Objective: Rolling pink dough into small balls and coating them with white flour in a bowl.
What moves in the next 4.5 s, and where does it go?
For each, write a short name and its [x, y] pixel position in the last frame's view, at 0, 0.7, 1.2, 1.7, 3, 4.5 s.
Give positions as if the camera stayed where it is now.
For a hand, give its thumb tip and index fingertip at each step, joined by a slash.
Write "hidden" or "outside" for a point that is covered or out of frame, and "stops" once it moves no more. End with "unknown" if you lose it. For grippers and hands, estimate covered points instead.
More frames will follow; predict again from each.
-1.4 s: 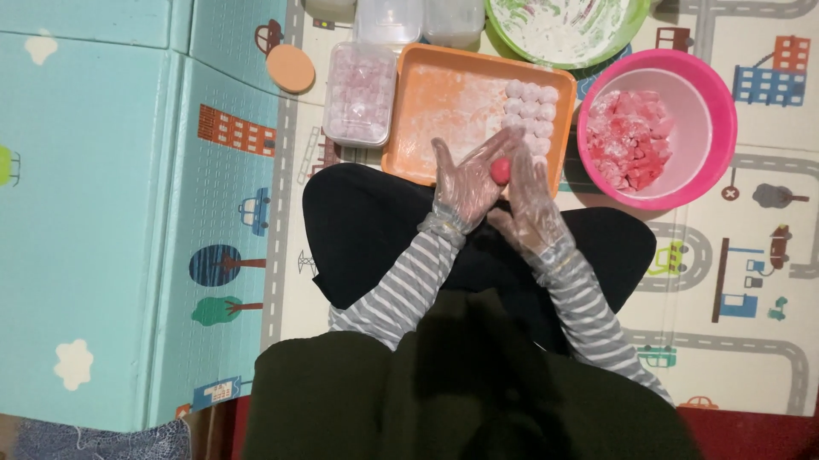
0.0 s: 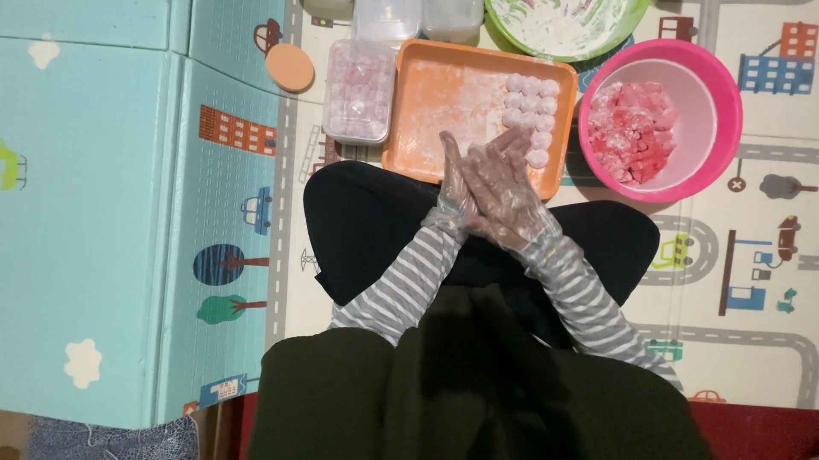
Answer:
small pink dough ball: hidden hidden [486, 151] [494, 164] [488, 176] hidden
left hand: [449, 137]/[516, 128] [423, 127]/[505, 118] [431, 133]/[511, 122] [422, 131]/[505, 116] [436, 124]/[518, 118] [434, 133]/[515, 121]
right hand: [460, 230]/[463, 167] [457, 226]/[470, 160] [464, 184]/[479, 115] [478, 229]/[500, 159] [499, 257]/[514, 180] [448, 227]/[464, 149]

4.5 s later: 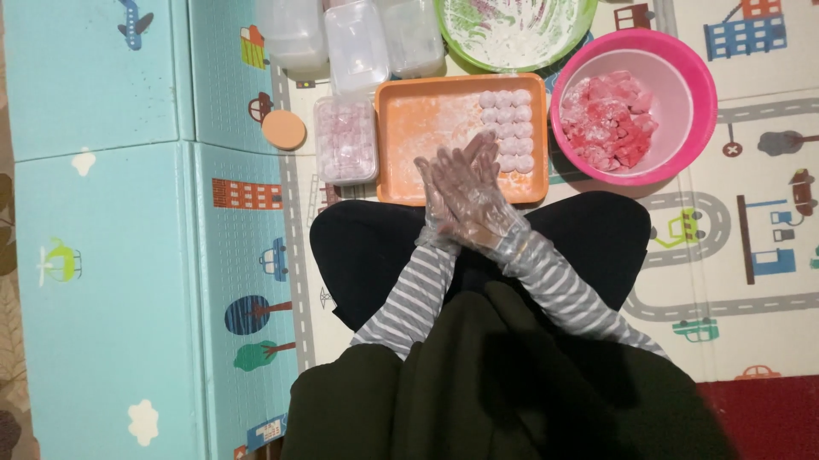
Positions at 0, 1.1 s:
right hand: [431, 239]/[431, 167] [439, 209]/[446, 139]

